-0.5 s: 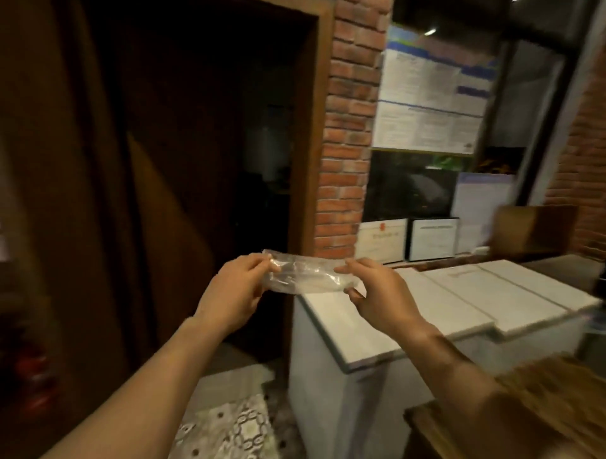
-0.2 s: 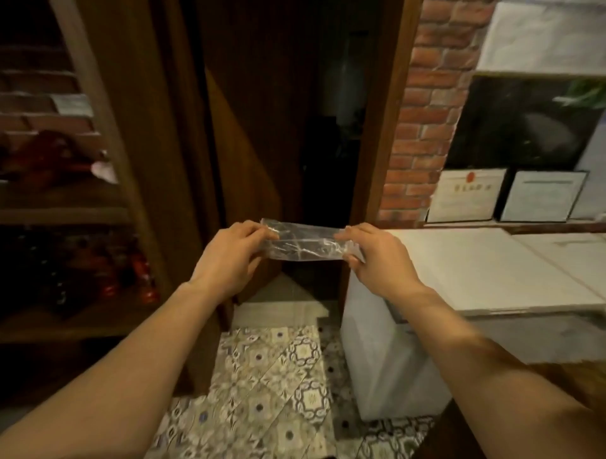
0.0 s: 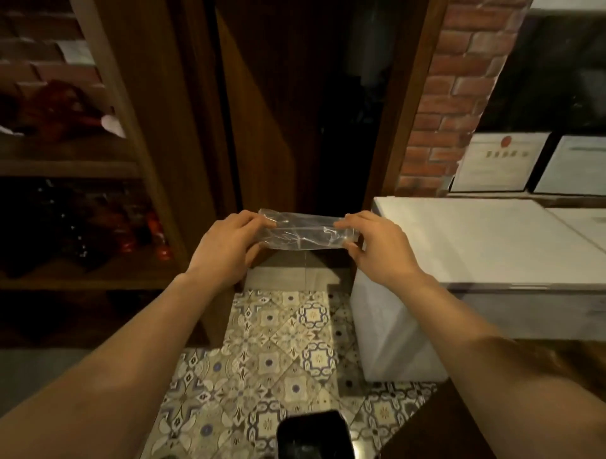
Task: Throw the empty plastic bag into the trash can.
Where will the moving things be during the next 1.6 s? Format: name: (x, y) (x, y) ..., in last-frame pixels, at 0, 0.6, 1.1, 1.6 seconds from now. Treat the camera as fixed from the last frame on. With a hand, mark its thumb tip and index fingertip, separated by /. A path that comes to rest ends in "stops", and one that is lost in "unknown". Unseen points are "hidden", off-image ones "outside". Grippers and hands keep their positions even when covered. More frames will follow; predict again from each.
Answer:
clear empty plastic bag: (306, 231) (313, 320) (313, 406) (314, 430)
left hand: (264, 244)/(273, 223) (279, 328)/(282, 315) (289, 414)/(293, 395) (271, 418)/(274, 397)
right hand: (350, 243)/(337, 223) (346, 330)/(337, 313) (342, 405)/(335, 389) (336, 443)/(328, 417)

